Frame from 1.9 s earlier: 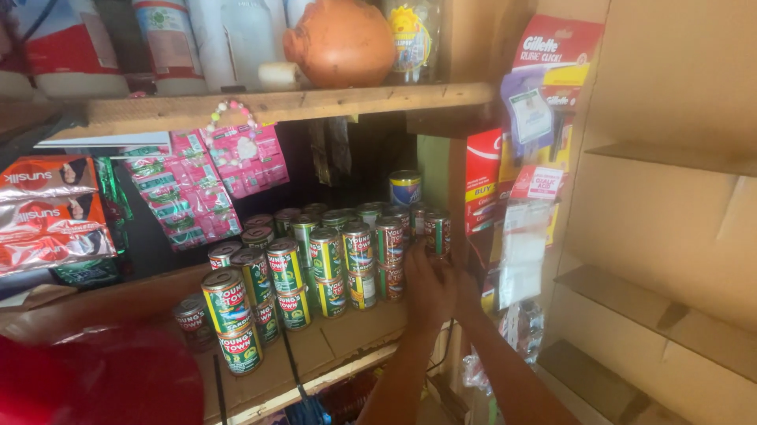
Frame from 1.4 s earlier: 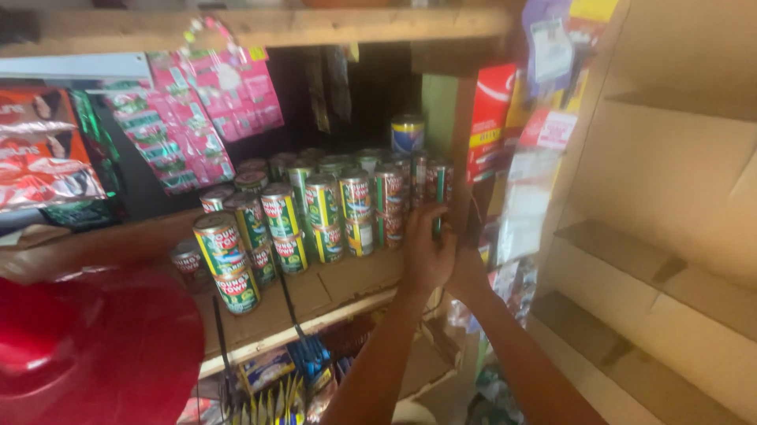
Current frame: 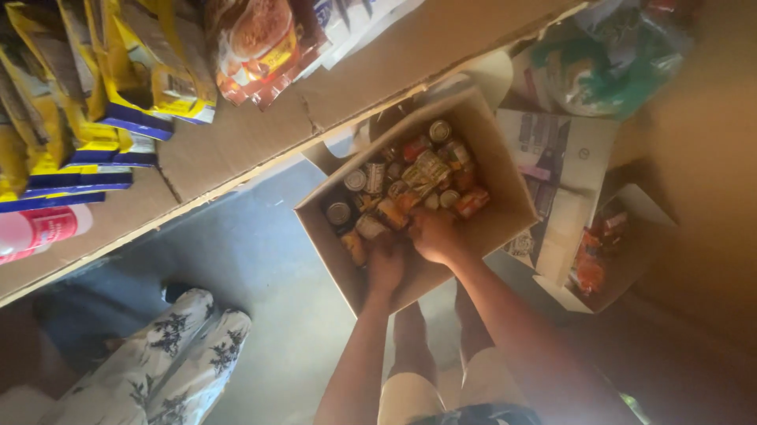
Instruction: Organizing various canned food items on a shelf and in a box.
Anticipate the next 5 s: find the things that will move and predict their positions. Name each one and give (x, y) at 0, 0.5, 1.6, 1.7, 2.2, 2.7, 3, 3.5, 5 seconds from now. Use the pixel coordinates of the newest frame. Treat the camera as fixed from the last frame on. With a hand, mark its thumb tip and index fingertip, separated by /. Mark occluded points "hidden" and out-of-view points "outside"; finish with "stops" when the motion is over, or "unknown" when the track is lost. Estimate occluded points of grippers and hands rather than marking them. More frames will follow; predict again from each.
left hand: (399, 239)/(388, 225) (404, 225)/(382, 210) (379, 160)/(382, 154) (381, 161)/(391, 155) (423, 309)/(390, 275) unknown
right hand: (415, 227)/(412, 219) (398, 185)/(401, 158) (383, 133)/(393, 114) (385, 145)/(395, 130) (404, 327)/(414, 262) unknown

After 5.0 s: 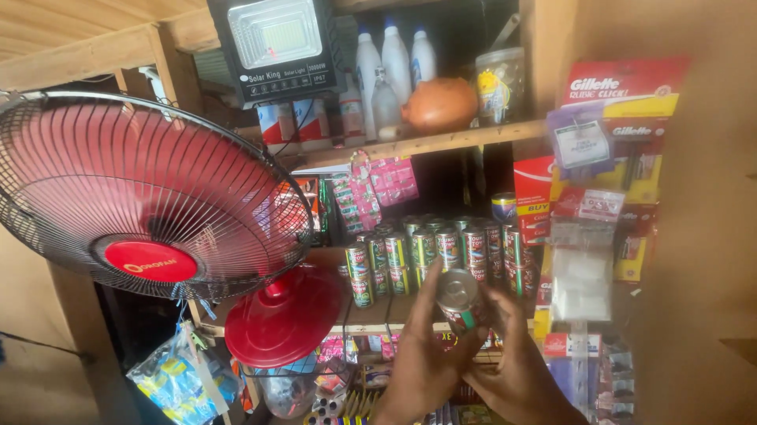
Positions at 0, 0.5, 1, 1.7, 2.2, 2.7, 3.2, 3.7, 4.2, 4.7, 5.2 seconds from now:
red and green sardine can: (459, 301) (386, 295) (365, 272) (363, 272) (364, 271) (397, 306) stops
left hand: (481, 335)/(436, 262) (405, 320)/(388, 282) (382, 293)/(372, 277) (383, 295)/(368, 279) (385, 294)/(371, 277) (386, 294)/(373, 278) (374, 308)/(361, 290) outside outside outside outside
right hand: (456, 358)/(483, 289) (410, 327)/(415, 295) (382, 292)/(385, 276) (387, 298)/(395, 280) (377, 292)/(391, 286) (382, 294)/(394, 286) (384, 311)/(392, 287) outside outside outside outside

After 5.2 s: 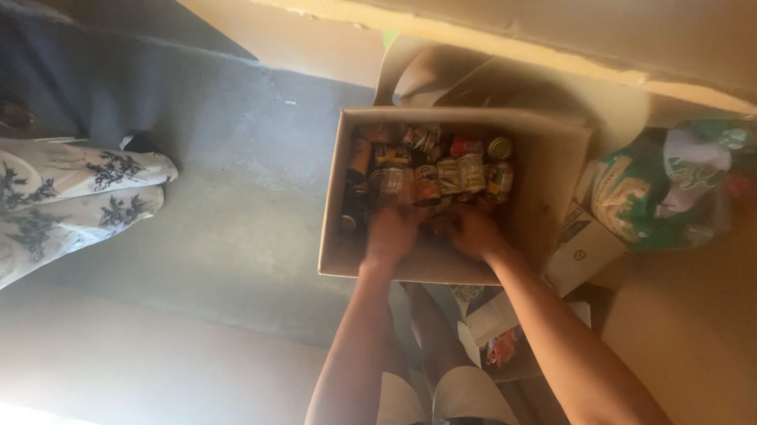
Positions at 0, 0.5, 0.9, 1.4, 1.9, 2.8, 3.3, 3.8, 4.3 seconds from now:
left hand: (418, 212)/(412, 211) (395, 214)/(390, 208) (399, 213)/(396, 212) (397, 222)/(396, 222) (455, 327)/(416, 270) unknown
right hand: (437, 224)/(436, 215) (403, 220)/(394, 211) (410, 231)/(400, 211) (407, 243)/(400, 213) (509, 329)/(458, 288) unknown

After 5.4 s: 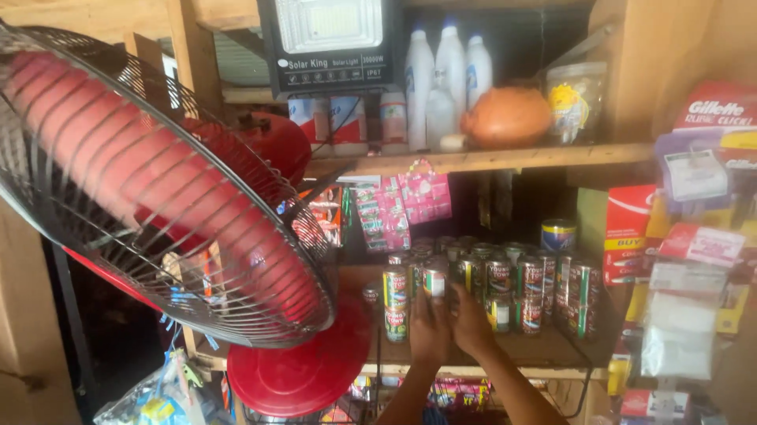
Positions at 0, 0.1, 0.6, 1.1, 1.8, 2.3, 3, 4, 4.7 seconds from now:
red and green sardine can: (435, 279) (434, 276) (438, 294) stops
red and green sardine can: hidden hidden hidden hidden hidden hidden hidden outside (529, 363)
left hand: (435, 298)/(420, 286) (435, 300)/(418, 285) (432, 310)/(415, 295) (455, 404)/(452, 390) outside outside outside outside (571, 388)/(535, 342)
right hand: (437, 300)/(443, 283) (436, 303)/(446, 285) (435, 311)/(446, 298) (457, 403)/(460, 391) outside outside outside outside (562, 412)/(523, 395)

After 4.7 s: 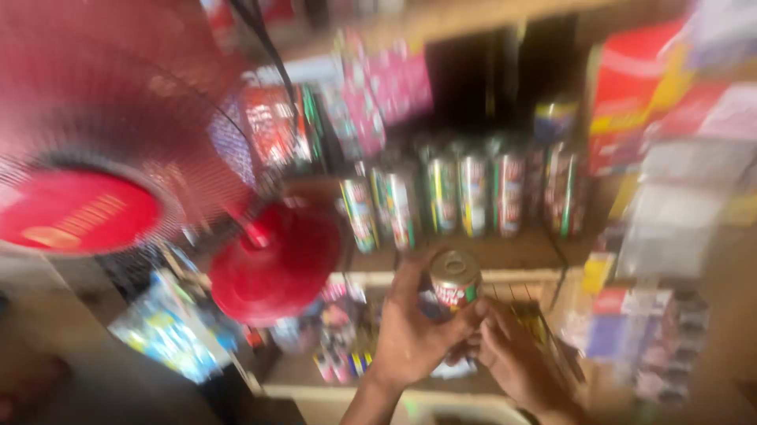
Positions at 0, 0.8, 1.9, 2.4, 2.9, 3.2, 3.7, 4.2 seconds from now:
red and green sardine can: (454, 281) (522, 287) (598, 360) (488, 241) (433, 202) (438, 224) (436, 242) (433, 240)
left hand: (479, 315)/(448, 261) (543, 277)/(525, 224) (521, 307)/(579, 295) (501, 270)/(464, 196) (430, 221)/(419, 191) (447, 254)/(423, 216) (450, 266)/(422, 239) (439, 263)/(418, 234)
right hand: (494, 328)/(462, 309) (521, 342)/(583, 297) outside/(670, 405) (469, 287)/(499, 218) (433, 226)/(441, 192) (438, 247)/(451, 217) (439, 262)/(452, 232) (433, 259)/(447, 237)

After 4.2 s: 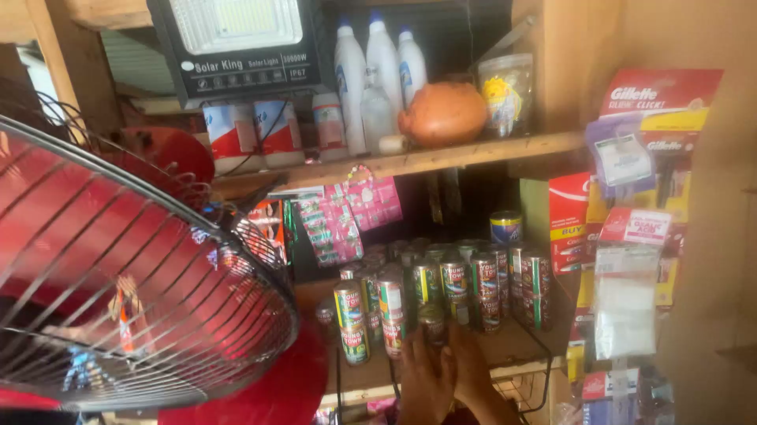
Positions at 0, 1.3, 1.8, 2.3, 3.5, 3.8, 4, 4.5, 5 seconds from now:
red and green sardine can: (433, 326) hidden hidden hidden hidden hidden hidden (470, 370) (470, 370)
left hand: (447, 347)/(419, 322) outside outside outside outside outside outside outside outside
right hand: (434, 346)/(443, 323) outside outside outside outside outside outside outside outside

